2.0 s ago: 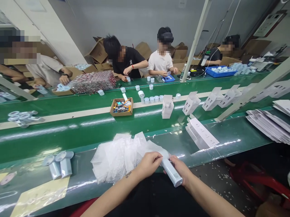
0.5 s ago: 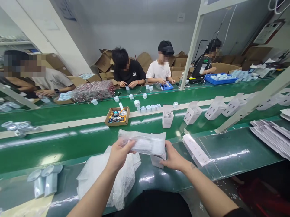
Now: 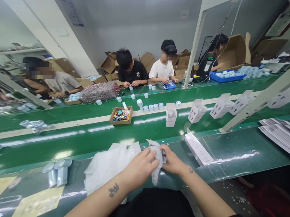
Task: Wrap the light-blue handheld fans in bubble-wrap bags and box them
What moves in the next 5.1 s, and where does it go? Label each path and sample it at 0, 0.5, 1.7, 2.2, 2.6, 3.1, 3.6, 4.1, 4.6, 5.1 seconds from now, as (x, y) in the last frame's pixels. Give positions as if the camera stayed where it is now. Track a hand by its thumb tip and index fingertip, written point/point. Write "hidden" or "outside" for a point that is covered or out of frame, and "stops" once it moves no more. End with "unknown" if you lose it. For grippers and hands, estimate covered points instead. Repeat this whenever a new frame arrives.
bubble-wrap bag: (155, 160) (163, 149) hidden hidden hidden hidden hidden hidden hidden hidden
white fan box: (161, 157) (162, 155) (161, 117) stops
light-blue handheld fan: (63, 171) (63, 171) hidden (121, 159) (154, 175) (138, 188) (146, 196) (154, 203) (155, 199) (161, 199)
bubble-wrap bag: hidden hidden hidden hidden (127, 163) (131, 155) (157, 169) (147, 168) (146, 159) (148, 173)
left hand: (150, 161)/(154, 162) (158, 153)/(160, 157) unknown
right hand: (161, 164)/(158, 150) (166, 164)/(164, 149) (150, 130)/(154, 123) (122, 151)/(124, 154) (153, 169)/(155, 167) (146, 189)/(138, 180) (148, 203)/(147, 184) (155, 200)/(148, 179) (152, 185)/(155, 177) (161, 184)/(167, 191)

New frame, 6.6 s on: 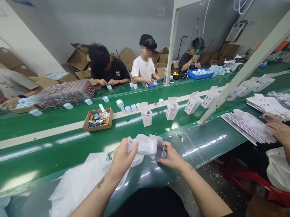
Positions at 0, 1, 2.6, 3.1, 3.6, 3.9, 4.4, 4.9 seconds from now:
white fan box: (159, 149) (155, 131) (141, 118) stops
light-blue handheld fan: (144, 146) (154, 132) hidden hidden hidden hidden hidden hidden
bubble-wrap bag: (141, 145) (154, 132) hidden hidden hidden hidden hidden hidden
light-blue handheld fan: outside outside outside (43, 189) (131, 177) (132, 193) (132, 197) (133, 204)
bubble-wrap bag: hidden hidden hidden hidden (101, 173) (111, 160) (121, 173) (106, 178)
left hand: (138, 145)/(135, 146) (140, 151)/(138, 147) outside (32, 204)/(48, 209) (105, 162)/(105, 161) (107, 168)/(105, 169) (117, 176)/(113, 180) (112, 183)/(117, 181)
right hand: (160, 161)/(161, 145) (157, 140)/(157, 126) unknown

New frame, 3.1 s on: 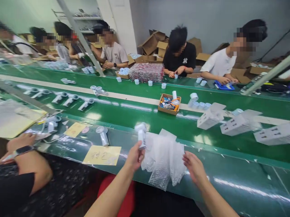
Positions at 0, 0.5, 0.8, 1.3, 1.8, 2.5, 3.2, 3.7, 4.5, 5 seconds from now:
light-blue handheld fan: (141, 135) (217, 174) (243, 197) (244, 201) (239, 207) (237, 207) (241, 175) (242, 162) (247, 167) (247, 167)
bubble-wrap bag: hidden (176, 149) (204, 148) (225, 168) (216, 164) (224, 171) (229, 177) (241, 165) (246, 168) (246, 168)
light-blue handheld fan: (103, 135) (103, 135) (103, 135) (103, 135) (103, 135) (103, 135) (103, 135) (122, 132) (225, 165) (245, 183)
bubble-wrap bag: hidden hidden hidden hidden hidden (183, 161) (183, 161) (183, 161) (180, 154) (207, 159)
left hand: (141, 142)/(146, 151) (178, 141)/(177, 140) (198, 152)/(196, 151) (220, 168)/(209, 168) (221, 173)/(223, 174) (223, 186)/(227, 190) outside (127, 132)/(124, 135) (191, 156)/(188, 156) (201, 150)/(198, 154)
right hand: (187, 152)/(184, 153) (216, 164)/(213, 166) (243, 184)/(229, 181) (248, 195)/(230, 180) (240, 193)/(221, 179) (236, 188)/(238, 194) (255, 181)/(242, 188) (235, 164)/(236, 163) (225, 157)/(221, 157) (248, 172)/(235, 172)

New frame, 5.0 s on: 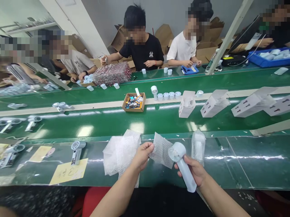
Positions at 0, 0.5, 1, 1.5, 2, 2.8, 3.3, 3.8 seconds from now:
light-blue handheld fan: (183, 166) (178, 177) (174, 190) (178, 200) (186, 199) outside (188, 146) (190, 145)
bubble-wrap bag: (162, 150) (157, 150) (166, 159) (158, 152) (166, 154) (188, 201) (190, 149) (190, 146)
left hand: (154, 144)/(154, 148) (167, 173)/(165, 166) (162, 163)/(163, 167) (173, 175)/(174, 178) (178, 171)/(180, 173) (197, 210)/outside (133, 178)/(135, 161) (80, 155)/(80, 154)

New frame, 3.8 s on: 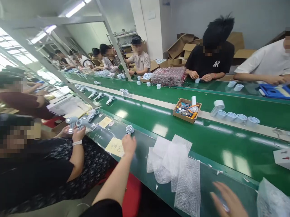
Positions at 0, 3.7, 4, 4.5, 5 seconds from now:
light-blue handheld fan: (130, 132) outside outside outside outside
bubble-wrap bag: hidden (230, 203) (228, 206) (218, 205) outside
left hand: (135, 138)/(133, 136) outside outside outside outside
right hand: (214, 196)/(211, 185) (243, 215)/outside (241, 212)/(232, 203) outside/(238, 212) outside

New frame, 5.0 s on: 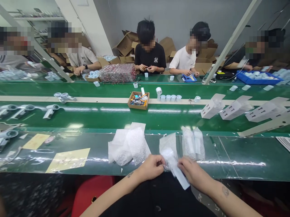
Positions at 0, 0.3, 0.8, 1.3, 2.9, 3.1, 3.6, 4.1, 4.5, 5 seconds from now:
light-blue handheld fan: (176, 168) (181, 163) (163, 173) (166, 137) (178, 140) stops
bubble-wrap bag: (169, 151) (180, 162) (163, 174) (166, 138) (177, 141) stops
light-blue handheld fan: hidden hidden (95, 144) (97, 143) (178, 158) (180, 157) (180, 167) (171, 166) (170, 168) (167, 175)
bubble-wrap bag: hidden hidden hidden (138, 146) (155, 147) (150, 157) (155, 154) (161, 149) (155, 144) (171, 176)
left hand: (161, 169)/(165, 170) (166, 164)/(167, 164) (162, 165)/(168, 168) (102, 144)/(98, 149) (144, 132)/(146, 134) (151, 140)/(152, 142) (155, 159)/(155, 162) (157, 149)/(159, 151) (165, 159)/(167, 161) (163, 164)/(166, 169)
right hand: (180, 162)/(179, 166) (185, 162)/(187, 168) (156, 156)/(155, 155) (166, 140)/(169, 136) (178, 150)/(176, 152) (181, 151)/(181, 153) (178, 159)/(177, 160) (167, 158)/(167, 158) (166, 155)/(168, 153) (183, 167)/(186, 173)

